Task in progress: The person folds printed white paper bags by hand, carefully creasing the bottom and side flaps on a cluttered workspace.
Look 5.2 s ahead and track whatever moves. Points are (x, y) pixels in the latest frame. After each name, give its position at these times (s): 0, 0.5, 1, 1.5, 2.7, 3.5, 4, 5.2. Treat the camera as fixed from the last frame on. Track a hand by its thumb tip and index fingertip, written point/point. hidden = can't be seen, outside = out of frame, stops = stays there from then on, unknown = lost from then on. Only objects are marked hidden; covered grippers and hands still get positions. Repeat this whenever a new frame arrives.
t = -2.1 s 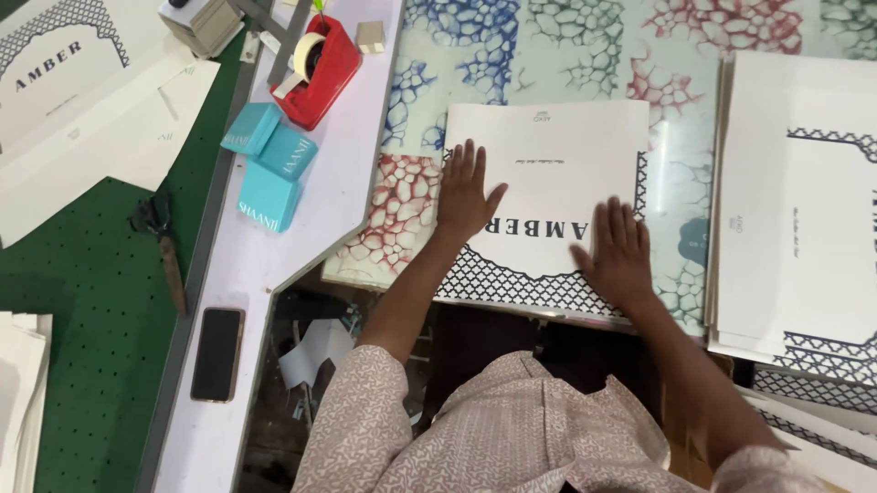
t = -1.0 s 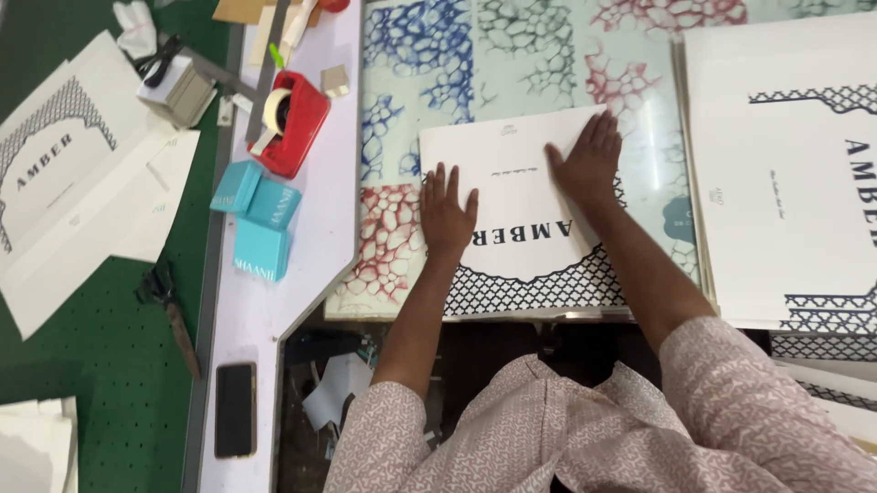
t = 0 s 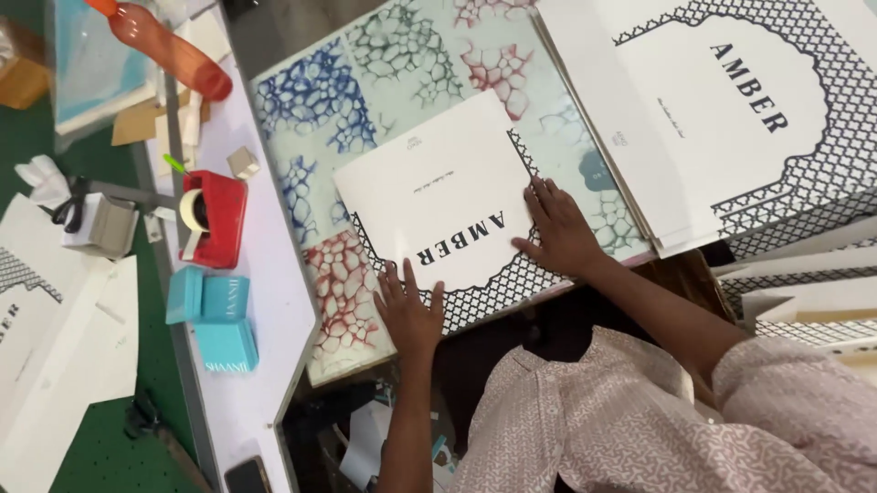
white AMBER paper bag with black lattice print: (451, 215) (451, 215) (454, 211) (475, 263) (448, 197) (437, 264) (434, 265) (442, 267)
left hand: (438, 281)/(402, 257) (476, 272)/(431, 246) (408, 278)/(369, 274) (423, 367)/(405, 359) (405, 331)/(389, 319) (478, 275)/(439, 230) (493, 295)/(427, 237) (469, 272)/(410, 216)
right hand: (515, 234)/(529, 187) (501, 245)/(523, 199) (533, 224)/(557, 191) (575, 263)/(580, 235) (623, 250)/(631, 230) (508, 344)/(504, 357) (526, 256)/(530, 239) (525, 230)/(532, 209)

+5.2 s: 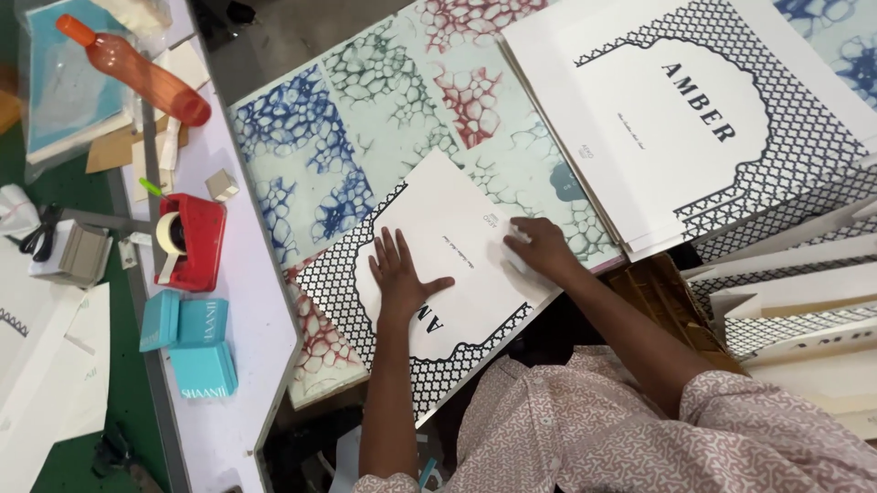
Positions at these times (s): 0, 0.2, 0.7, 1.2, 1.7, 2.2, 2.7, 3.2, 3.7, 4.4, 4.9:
white AMBER paper bag with black lattice print: (428, 279) (429, 283) (447, 275) (454, 251) (448, 247) (410, 283) (424, 279) (424, 290) (420, 255) (406, 253) (412, 254)
left hand: (455, 284)/(395, 231) (455, 284)/(394, 233) (468, 272)/(409, 221) (518, 299)/(457, 241) (515, 285)/(465, 235) (433, 253)/(408, 224) (444, 253)/(415, 229) (526, 294)/(519, 287) (532, 307)/(501, 287) (512, 312)/(493, 288) (515, 319)/(497, 283)
right hand: (507, 240)/(513, 220) (507, 223)/(501, 213) (500, 224)/(504, 215) (521, 215)/(517, 185) (479, 251)/(483, 221) (440, 332)/(423, 298) (538, 318)/(531, 280) (530, 326)/(518, 303) (492, 343)/(492, 319) (518, 299)/(519, 283) (519, 293)/(519, 281)

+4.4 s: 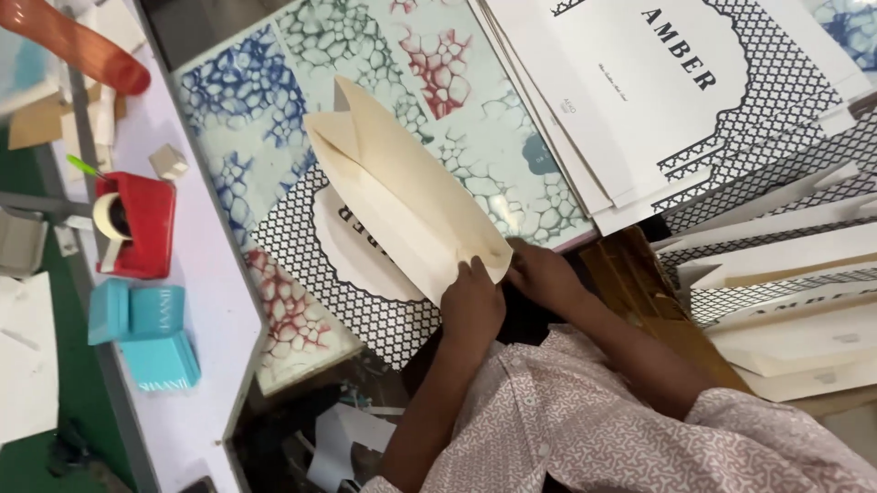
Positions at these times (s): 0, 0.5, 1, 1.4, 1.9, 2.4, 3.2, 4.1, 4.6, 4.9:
white AMBER paper bag with black lattice print: (384, 230) (390, 230) (389, 228) (383, 233) (396, 230) (392, 228) (397, 224) (408, 224) stops
left hand: (497, 283)/(477, 261) (500, 291)/(479, 255) (509, 290)/(482, 257) (500, 300)/(496, 264) (474, 298)/(473, 305) (463, 305)/(462, 304) (454, 308)/(463, 298) (456, 308)/(456, 302) (457, 288)/(434, 244) (465, 300)/(436, 243)
right hand: (503, 271)/(502, 254) (503, 264)/(502, 252) (504, 260)/(501, 248) (532, 253)/(511, 238) (501, 279)/(507, 274) (504, 266)/(506, 261) (508, 278)/(518, 279) (510, 287)/(509, 274) (486, 261)/(466, 198) (453, 245)/(452, 209)

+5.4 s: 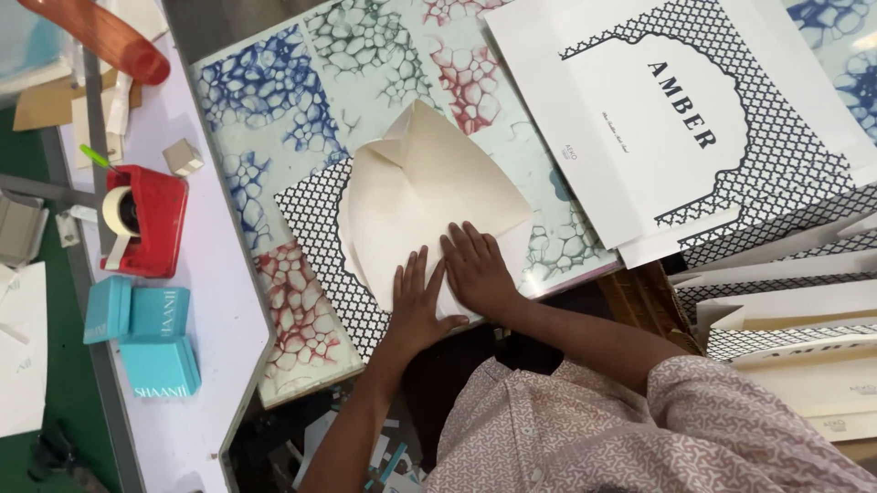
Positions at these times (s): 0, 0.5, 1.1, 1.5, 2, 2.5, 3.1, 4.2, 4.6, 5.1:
white AMBER paper bag with black lattice print: (408, 229) (403, 232) (394, 235) (387, 256) (413, 265) (418, 275) (426, 262) (438, 245) (433, 233) (425, 225)
left hand: (468, 321)/(440, 259) (451, 308)/(430, 274) (426, 312)/(416, 296) (415, 324)/(403, 312) (437, 342)/(429, 322) (440, 347)/(425, 317) (445, 344)/(436, 320) (462, 341)/(452, 319) (454, 323)/(425, 287) (465, 332)/(430, 282)
right hand: (449, 266)/(446, 236) (456, 306)/(439, 270) (452, 306)/(435, 291) (447, 312)/(425, 302) (457, 316)/(435, 312) (477, 326)/(448, 325) (480, 327)/(458, 321) (500, 315)/(478, 301) (500, 314)/(482, 295) (469, 244)/(470, 215)

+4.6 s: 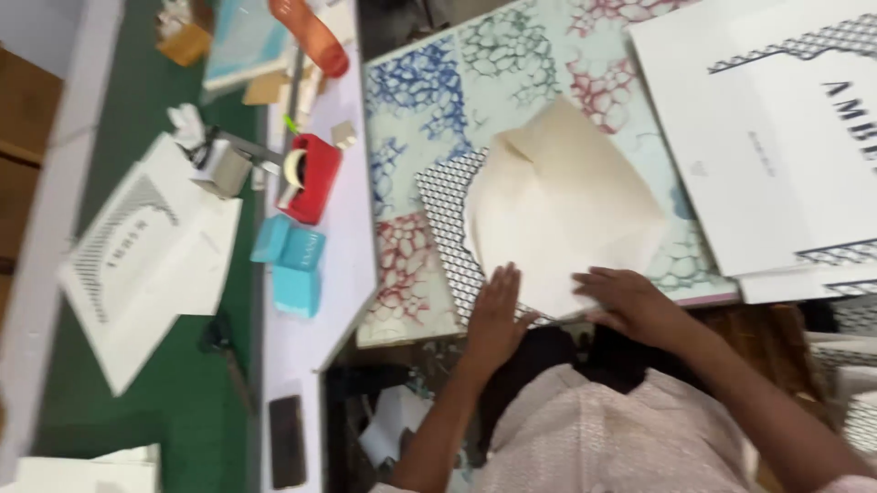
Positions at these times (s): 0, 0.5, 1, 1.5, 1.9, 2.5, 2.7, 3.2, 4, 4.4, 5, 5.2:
white AMBER paper bag with black lattice print: (540, 219) (533, 212) (540, 215) (542, 273) (545, 285) (553, 286) (548, 286) (549, 284) (540, 301) stops
left hand: (543, 311)/(521, 271) (552, 323)/(527, 266) (514, 229)/(499, 191) (517, 181)/(526, 161) (527, 184)/(527, 173) (527, 187)/(540, 182) (540, 192)/(534, 182) (553, 199)/(538, 184) (551, 242)/(537, 198) stops
right hand: (593, 313)/(578, 289) (573, 239)/(581, 210) (530, 245)/(553, 211) (564, 278)/(558, 275) (543, 175)/(552, 174) (560, 187)/(568, 171) (582, 188)/(577, 172) (579, 187)/(591, 169) (556, 232)/(551, 191) (561, 219)/(556, 184) (563, 213)/(565, 181) (563, 214)/(566, 182)

